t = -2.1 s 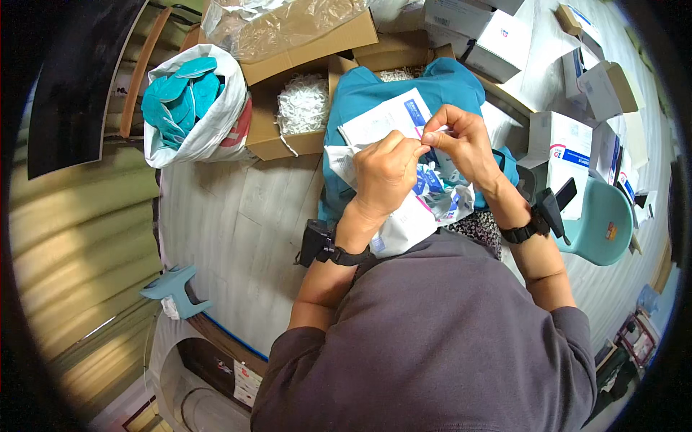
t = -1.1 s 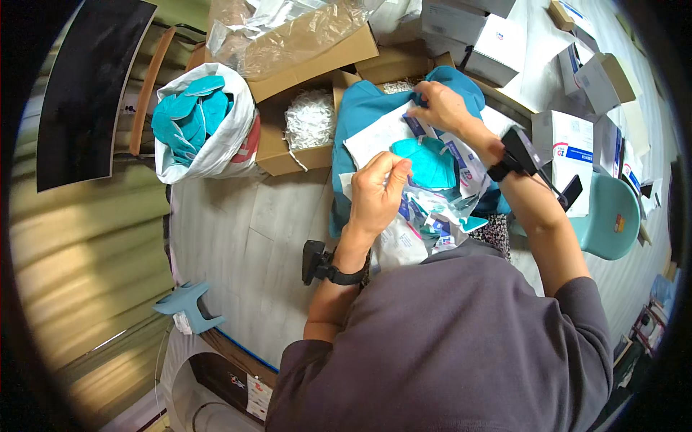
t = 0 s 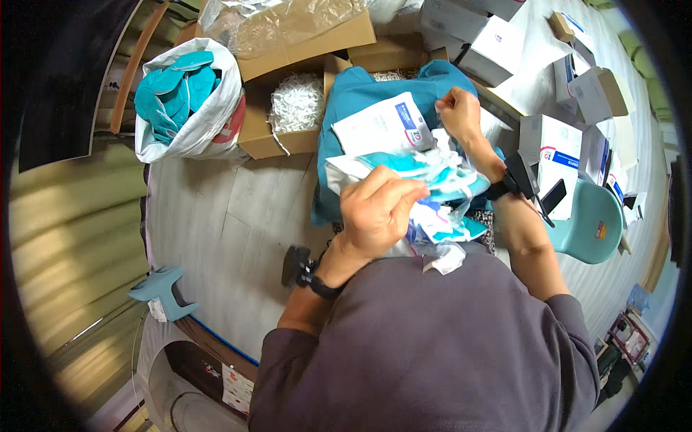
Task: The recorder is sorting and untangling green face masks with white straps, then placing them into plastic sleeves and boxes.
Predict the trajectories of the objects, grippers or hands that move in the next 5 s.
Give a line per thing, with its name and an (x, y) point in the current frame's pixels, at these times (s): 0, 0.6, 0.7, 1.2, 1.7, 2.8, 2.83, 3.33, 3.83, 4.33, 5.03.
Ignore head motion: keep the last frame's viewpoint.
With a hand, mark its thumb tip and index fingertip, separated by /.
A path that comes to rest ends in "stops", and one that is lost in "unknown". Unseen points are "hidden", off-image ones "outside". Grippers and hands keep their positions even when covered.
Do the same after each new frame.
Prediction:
bundle of white mask wrappers: (424, 205) (409, 201) (404, 199) (402, 198) (425, 204) (426, 151) (420, 149) (403, 146) (357, 146) (367, 143) (332, 160)
white mask packet with blue label: (382, 127) (374, 127) (363, 128) (407, 161) (434, 171) hidden hidden hidden hidden hidden hidden
bunch of teal face masks: hidden hidden hidden hidden hidden (467, 213) (466, 210) (454, 204) (435, 194) (435, 197) (465, 121)
left hand: (419, 187)/(418, 187) (400, 152)/(394, 152) (392, 143)/(385, 139) (407, 143)/(399, 141) (394, 189)/(386, 192) (336, 115)/(371, 114) (340, 117)/(376, 115) (365, 129)/(361, 121) (315, 122)/(322, 119) (341, 148)/(337, 139) (274, 151)/(285, 140)
right hand: (440, 102)/(444, 104) (413, 108)/(409, 96) (415, 115)/(415, 102) (409, 130)/(417, 132) (458, 98)/(464, 101) (450, 146)/(442, 108) (446, 145)/(439, 108) (449, 112)/(434, 97) (458, 140)/(436, 124) (424, 168)/(429, 154) (484, 124)/(482, 129)

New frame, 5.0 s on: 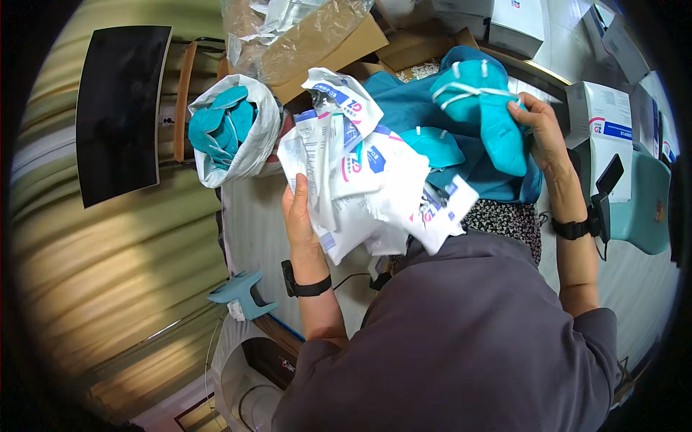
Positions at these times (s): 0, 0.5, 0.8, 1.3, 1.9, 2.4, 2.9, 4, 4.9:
bundle of white mask wrappers: (357, 173) (394, 172) (393, 166) (372, 173) (305, 215) (331, 200) (276, 242) (222, 206) (298, 4)
bunch of teal face masks: (483, 108) (466, 120) (455, 127) (434, 141) stops
left hand: (301, 174)/(313, 161) (346, 161)/(360, 151) (356, 163)/(363, 152) (331, 167)/(345, 156) (312, 183)/(326, 173) (297, 180)/(306, 173) (273, 193)/(276, 191) (214, 170)/(219, 162) (332, 9)/(329, 24)
right hand: (505, 106)/(506, 112) (418, 135)/(414, 132) (426, 129)/(423, 130) (464, 80)/(450, 97) (449, 118)/(454, 112) (377, 191)/(390, 195) (470, 117)/(479, 115) (442, 136)/(432, 124) (443, 153)/(442, 137)

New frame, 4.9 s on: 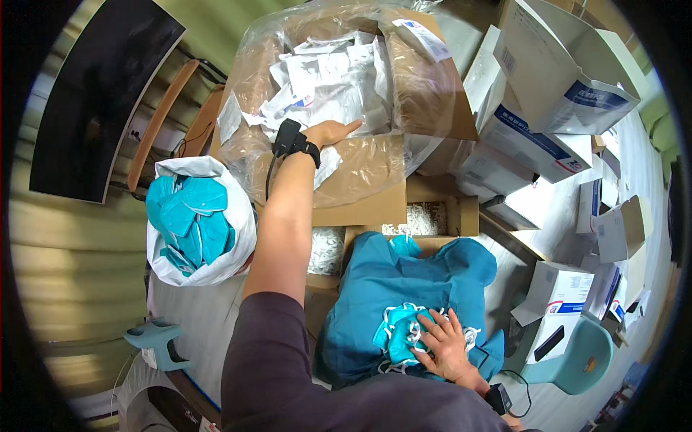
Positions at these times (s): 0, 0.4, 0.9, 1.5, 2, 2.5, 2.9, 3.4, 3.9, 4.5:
teal folded face mask: hidden hidden hidden (419, 328) (422, 340) (504, 342) (496, 336) (525, 347) (426, 332) hidden
bunch of white elastic straps: hidden hidden hidden hidden hidden hidden hidden (419, 404) (369, 384) (317, 362)
left hand: (360, 126)/(345, 137) (341, 123)/(335, 102) (305, 101)/(304, 70) (397, 325)/(388, 320) (403, 344)/(410, 338) (466, 354)/(456, 330) (489, 374)/(493, 360) (389, 419)/(396, 416) (356, 394)/(390, 379) (312, 354)/(333, 341)
right hand: (417, 350)/(421, 335) (416, 350)/(421, 334) (423, 350)/(424, 335) (477, 338)/(472, 333) (482, 365)/(490, 358) (517, 360)/(516, 345) (517, 350)/(508, 341) (548, 305)/(540, 307) (455, 298)/(451, 296) (458, 312)/(460, 307)

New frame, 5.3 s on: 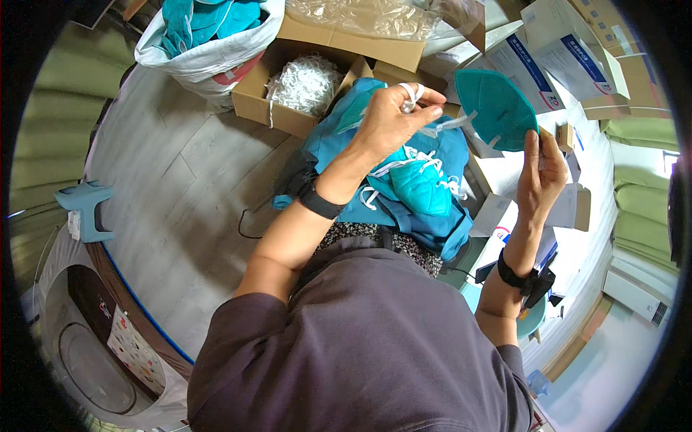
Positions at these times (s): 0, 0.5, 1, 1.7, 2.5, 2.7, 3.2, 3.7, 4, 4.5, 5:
teal folded face mask: (496, 108) (484, 97) (476, 100) (509, 151) (464, 193) (465, 196) (465, 206) (452, 200) (439, 164) (426, 168) (426, 168)
bunch of white elastic straps: (411, 97) (438, 115) (448, 138) (437, 155) (440, 205) (427, 210) (456, 234) (451, 178) (455, 117) (430, 130) (428, 133)
left hand: (438, 113)/(439, 103) (462, 136)/(450, 139) (464, 159)/(457, 166) (440, 149)/(441, 183) (462, 199)/(450, 221) (448, 209)/(430, 226) (442, 240)/(424, 249) (429, 168)/(411, 180) (452, 106)/(449, 124) (430, 110)/(424, 122) (421, 123)/(417, 131)
right hand: (530, 134)/(526, 126) (526, 120)/(517, 112) (514, 117)/(503, 114) (517, 167)/(508, 166) (483, 208)/(477, 146) (438, 206)/(423, 182) (466, 234)/(482, 264) (481, 175)/(490, 210) (474, 104)/(466, 113) (445, 110)/(445, 108) (440, 117)/(439, 115)

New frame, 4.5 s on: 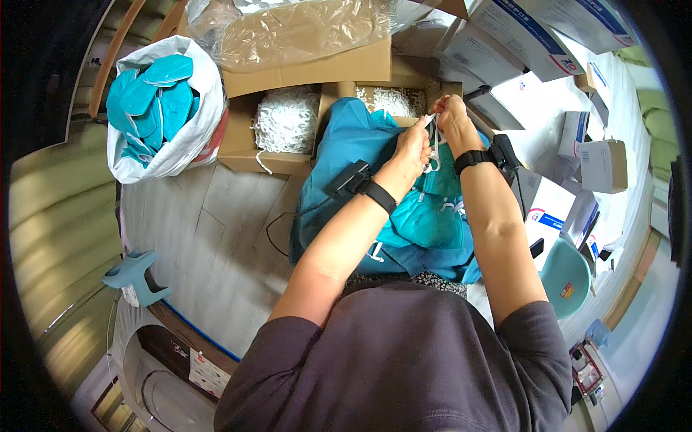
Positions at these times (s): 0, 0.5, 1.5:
teal folded face mask: (438, 178) (438, 176) (424, 172)
bunch of white elastic straps: (432, 132) (431, 134) (417, 131)
left hand: (424, 116)/(420, 134) (418, 135)/(414, 149) (411, 142)/(409, 158)

